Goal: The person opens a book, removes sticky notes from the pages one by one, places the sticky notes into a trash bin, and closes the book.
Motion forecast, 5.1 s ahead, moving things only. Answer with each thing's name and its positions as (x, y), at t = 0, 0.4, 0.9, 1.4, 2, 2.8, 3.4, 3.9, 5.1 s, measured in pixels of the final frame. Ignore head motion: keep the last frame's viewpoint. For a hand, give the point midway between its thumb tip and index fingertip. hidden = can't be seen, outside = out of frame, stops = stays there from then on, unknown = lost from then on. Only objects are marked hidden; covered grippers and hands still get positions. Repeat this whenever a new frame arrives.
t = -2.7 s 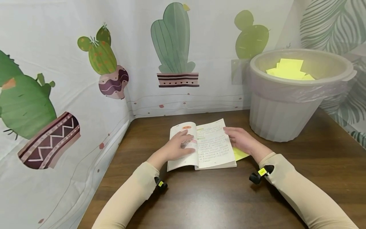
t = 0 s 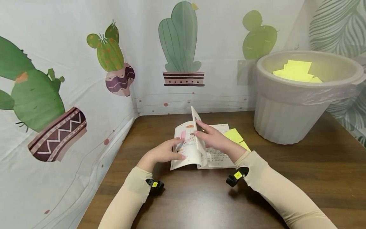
left hand: (181, 147) (177, 147) (172, 146) (169, 146) (174, 148) (180, 146) (190, 140) (202, 131) (213, 134)
right hand: (191, 126) (184, 134) (182, 149) (182, 157) (182, 162) (208, 145) (227, 137) (229, 136) (227, 132)

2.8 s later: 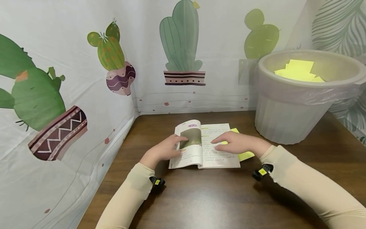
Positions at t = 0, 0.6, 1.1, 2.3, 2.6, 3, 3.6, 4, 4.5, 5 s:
left hand: (180, 146) (191, 139) (202, 131) (214, 133) stops
right hand: (209, 145) (228, 137) (230, 136) (228, 132) (227, 133) (228, 134) (229, 136) (231, 139) (234, 142) (233, 137)

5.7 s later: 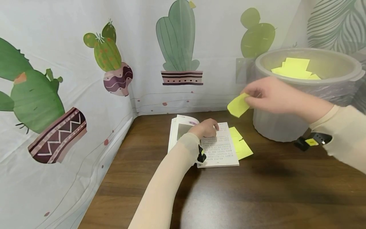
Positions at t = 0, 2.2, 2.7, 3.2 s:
yellow sticky note: (239, 105) hidden (304, 67) (304, 67)

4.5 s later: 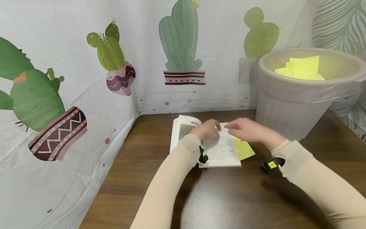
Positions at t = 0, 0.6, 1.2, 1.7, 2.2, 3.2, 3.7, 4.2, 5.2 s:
left hand: (215, 134) (215, 134) (215, 134) (218, 133) (208, 137) (186, 144) (184, 145) (180, 145) (171, 144)
right hand: (222, 128) (222, 141) (225, 135) (226, 136) (226, 136) (225, 131) (217, 118) (200, 119) (183, 155)

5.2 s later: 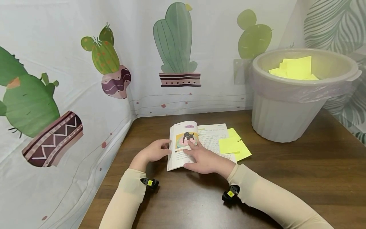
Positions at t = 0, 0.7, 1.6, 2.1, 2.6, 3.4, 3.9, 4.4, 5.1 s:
left hand: (168, 146) (173, 145) (179, 147) (190, 144) (201, 136) (214, 135) (213, 138) stops
right hand: (180, 157) (184, 151) (197, 149) (214, 144) (222, 139) (228, 139) (229, 138) (226, 139) (227, 141)

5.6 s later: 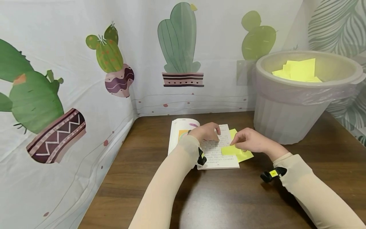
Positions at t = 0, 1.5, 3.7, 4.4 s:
yellow sticky note: (231, 150) (232, 146) hidden (303, 47)

